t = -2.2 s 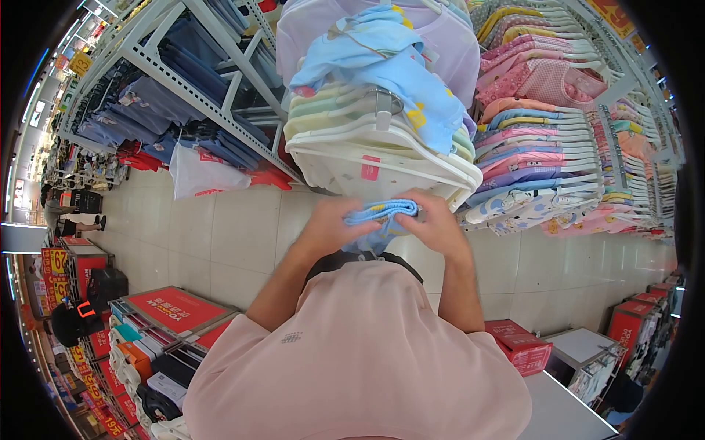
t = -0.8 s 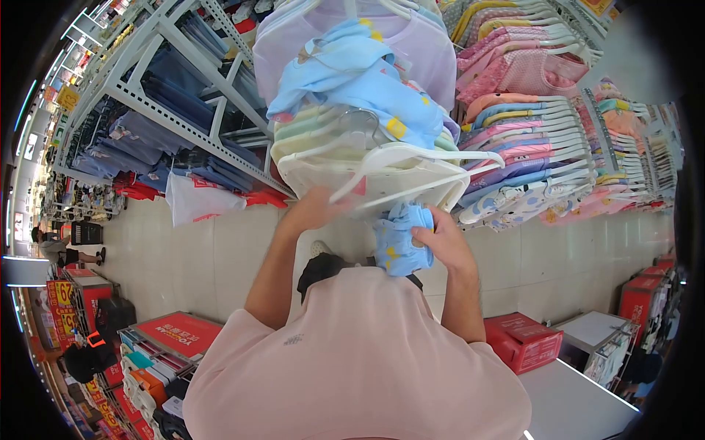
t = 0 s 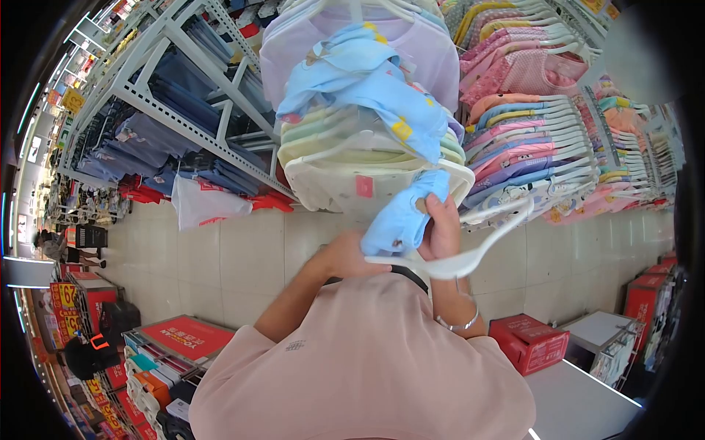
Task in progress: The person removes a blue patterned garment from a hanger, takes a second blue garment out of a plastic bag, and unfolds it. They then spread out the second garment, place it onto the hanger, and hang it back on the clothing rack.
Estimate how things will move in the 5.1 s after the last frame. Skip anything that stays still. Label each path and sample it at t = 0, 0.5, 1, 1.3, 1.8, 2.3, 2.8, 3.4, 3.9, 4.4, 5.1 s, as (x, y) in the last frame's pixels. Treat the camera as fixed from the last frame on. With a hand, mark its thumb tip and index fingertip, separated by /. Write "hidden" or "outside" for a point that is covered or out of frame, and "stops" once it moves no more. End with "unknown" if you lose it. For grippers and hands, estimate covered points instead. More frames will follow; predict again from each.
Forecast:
light blue bear-print pants: (403, 217) (369, 234) (365, 229) (369, 242) (365, 233) (372, 231) (377, 220) (373, 222) (372, 226) (382, 216) (379, 212)
white plastic hanger: (457, 255) (441, 256) (415, 193) (403, 191) (395, 179) (397, 182) (404, 174) (384, 179) (382, 178) (372, 176) (372, 176)
left hand: (383, 269)/(390, 244) (375, 272)/(380, 262) (349, 246)/(345, 254) (341, 245)/(336, 253) (336, 236)/(336, 241) (310, 213)/(327, 215) (335, 226)/(345, 219) (333, 210)/(343, 211) (335, 205)/(344, 204) (346, 206)/(356, 201) (350, 209)/(348, 193)
right hand: (430, 198)/(421, 180) (386, 257)/(370, 240) (402, 230)/(397, 226) (402, 230)/(403, 230) (402, 223)/(405, 231) (404, 214)/(402, 222) (410, 199)/(401, 209) (417, 194)/(406, 197) (404, 206)/(403, 200) (425, 196)/(426, 200) (412, 202)/(414, 188)

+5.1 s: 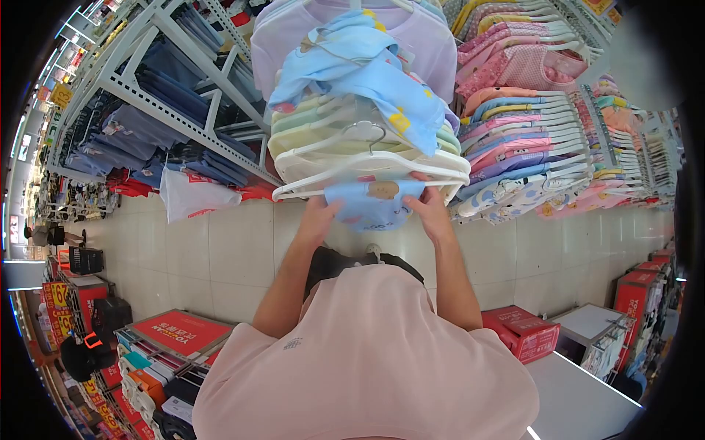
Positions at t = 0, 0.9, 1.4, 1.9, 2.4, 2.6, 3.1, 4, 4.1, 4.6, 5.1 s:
light blue bear-print pants: (372, 203) (359, 213) (359, 199) (378, 200) stops
light blue patterned top: (358, 70) (358, 70) (358, 70) (345, 69) (370, 59) (416, 50) (332, 84) (327, 232) (348, 226) (367, 208) (364, 210)
left hand: (342, 201)/(340, 185) (344, 215)/(349, 213) (341, 236)/(335, 225) (355, 234)/(353, 214) (353, 238)/(348, 218) (354, 237)/(351, 215) (347, 218)/(348, 199) (308, 265)/(311, 211) (343, 266)/(347, 213) (332, 209)/(319, 171) (326, 195)/(331, 186)
right hand: (406, 194)/(408, 180) (383, 221)/(382, 211) (403, 230)/(396, 220) (397, 88)/(393, 35) (428, 47)/(417, 28) (497, 48)/(487, 22) (369, 116)/(347, 79) (371, 226)/(357, 199) (374, 218)/(367, 190) (409, 190)/(398, 180) (400, 208)/(394, 198)

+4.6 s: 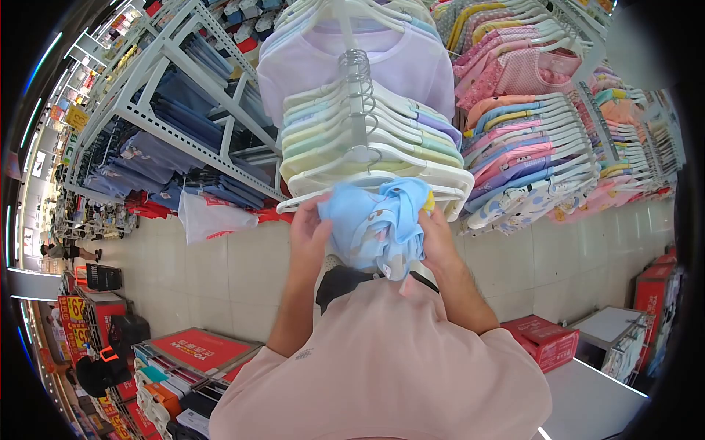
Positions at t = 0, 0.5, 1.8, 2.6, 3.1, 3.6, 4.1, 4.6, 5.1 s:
light blue patterned top: (376, 225) (373, 228) (394, 238) (380, 239) (381, 244) (367, 241) (365, 244) (361, 246) (375, 237)
left hand: (339, 227)/(326, 192) (333, 215)/(337, 206) (407, 251)/(407, 221) (349, 226)/(354, 220) (369, 242)/(368, 231) (342, 222)/(343, 212) (351, 228)/(357, 218) (342, 228)/(350, 221) (319, 225)/(321, 221)
right hand: (412, 206)/(402, 197) (404, 224)/(399, 215) (397, 237)/(390, 213) (415, 226)/(403, 216) (393, 228)/(385, 220) (398, 226)/(395, 213) (374, 248)/(364, 220) (385, 232)/(384, 215) (439, 221)/(432, 212)

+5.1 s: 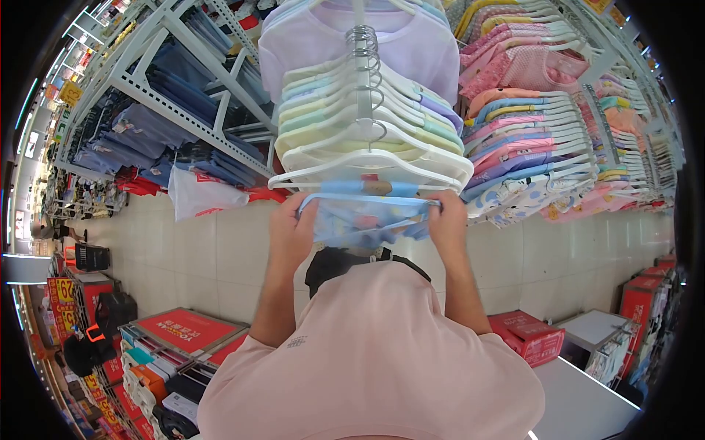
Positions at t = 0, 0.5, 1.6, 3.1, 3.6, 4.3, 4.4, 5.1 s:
light blue bear-print pants: (369, 189) (369, 189) (369, 189) (369, 189) (369, 189) (369, 189) (356, 220) (372, 198)
light blue patterned top: (369, 219) (376, 229) (330, 237) (368, 239) (368, 231) (360, 251) (359, 255) (357, 241)
left hand: (314, 202)/(317, 198) (315, 217)/(324, 204) (271, 214)/(275, 202) (338, 218)/(340, 214) (345, 217)/(345, 212) (350, 231)/(355, 226) (355, 229)/(358, 223) (341, 232)/(340, 233)
right hand: (437, 206)/(431, 196) (447, 214)/(436, 203) (403, 230)/(392, 223) (399, 219)/(399, 209) (396, 220)/(393, 211) (370, 226)/(369, 219) (365, 242)/(367, 226) (377, 226)/(372, 218)

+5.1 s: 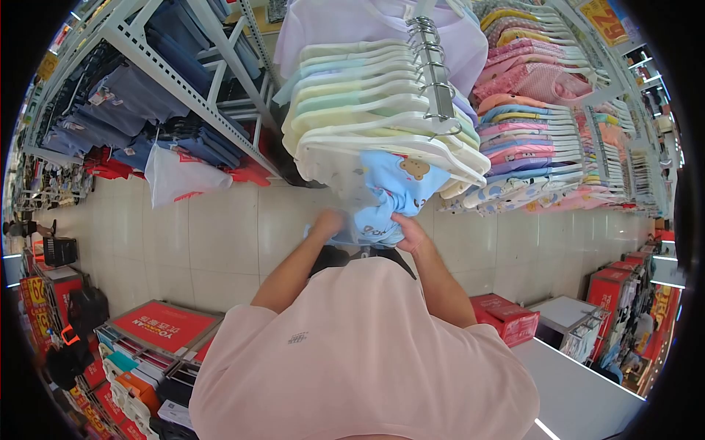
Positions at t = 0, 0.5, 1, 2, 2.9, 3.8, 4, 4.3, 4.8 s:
light blue bear-print pants: (397, 187) (382, 202) (387, 193) (367, 187) (373, 187) (365, 181) stops
light blue patterned top: (363, 228) (368, 243) (368, 235) (381, 230) (382, 220) (351, 214) (358, 216) (363, 214) (364, 216)
left hand: (344, 218)/(341, 219) (367, 202)/(372, 202) (378, 221)/(379, 212) (355, 209)/(356, 202) (357, 205)/(354, 195) (335, 187)/(336, 187) (327, 177)/(334, 177) (334, 167)/(349, 171) (337, 177)/(344, 174)
right hand: (390, 214)/(382, 205) (374, 228)/(370, 221) (380, 213)/(380, 204) (393, 226)/(395, 227) (392, 207)/(388, 203) (374, 204)/(375, 196) (394, 202)/(396, 197) (399, 178)/(390, 174) (411, 186)/(402, 180)

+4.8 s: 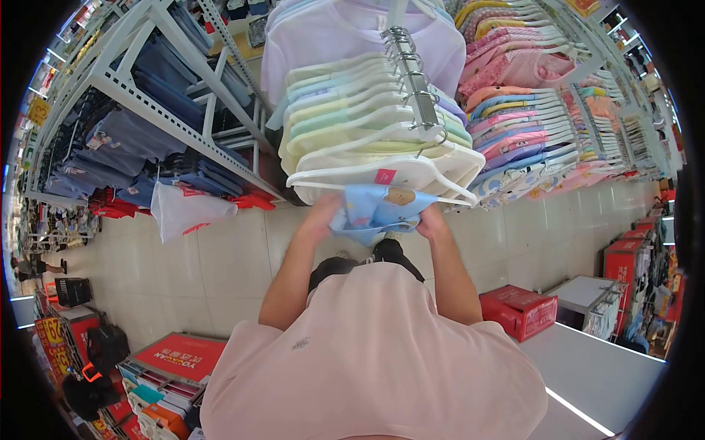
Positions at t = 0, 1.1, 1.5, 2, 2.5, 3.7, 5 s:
white plastic hanger: (397, 173) (383, 169) (380, 161) (384, 164) (384, 164) (412, 166) (407, 169)
light blue patterned top: (369, 229) (335, 212) (330, 211) (328, 212) (331, 212) (384, 210) (407, 200)
left hand: (337, 194)/(345, 190) (281, 176)/(281, 164) (278, 170)/(280, 165) (270, 165)/(272, 158) (272, 181)/(274, 175) (374, 186)/(366, 177) (399, 170)/(382, 169)
right hand: (410, 193)/(402, 189) (417, 191)/(400, 183) (411, 187)/(396, 184) (411, 182)/(398, 182) (417, 185)/(404, 183) (463, 186)/(458, 177) (481, 177)/(477, 172)

